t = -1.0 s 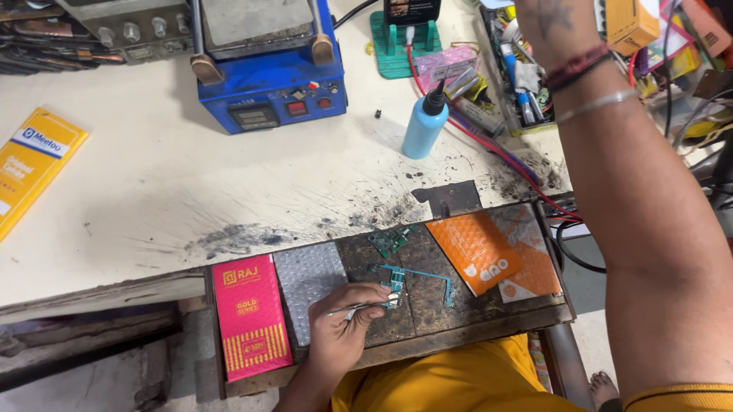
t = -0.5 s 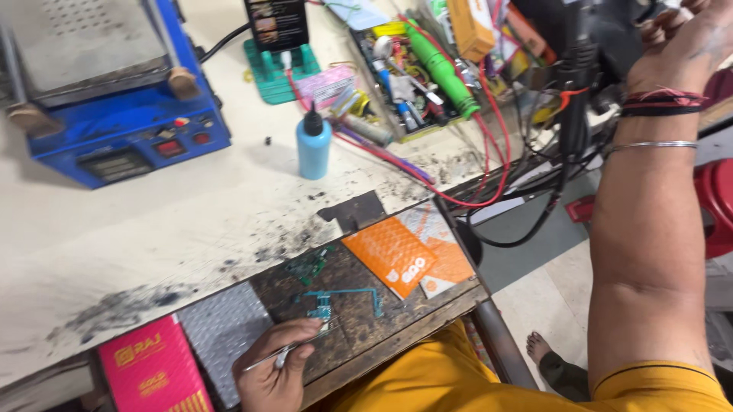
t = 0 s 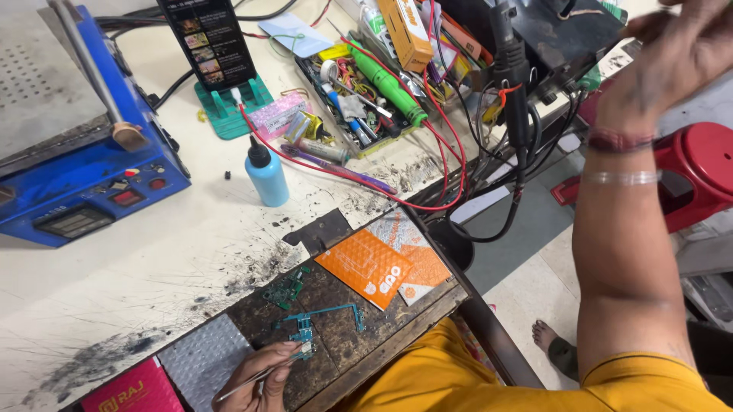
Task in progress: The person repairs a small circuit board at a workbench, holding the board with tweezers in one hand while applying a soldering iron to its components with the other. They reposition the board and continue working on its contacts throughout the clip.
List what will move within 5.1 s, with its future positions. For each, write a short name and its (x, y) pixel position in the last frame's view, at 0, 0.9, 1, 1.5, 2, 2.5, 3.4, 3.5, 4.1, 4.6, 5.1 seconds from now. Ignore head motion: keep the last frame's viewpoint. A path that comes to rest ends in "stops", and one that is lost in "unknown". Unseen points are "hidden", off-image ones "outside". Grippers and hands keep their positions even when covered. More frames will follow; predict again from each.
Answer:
green-handled soldering iron: hidden (422, 315) (416, 316) (414, 323) (408, 329) (405, 331) (401, 326) stops
metal tweezers: (257, 377) (257, 383) (252, 388) (276, 382) (273, 381) stops

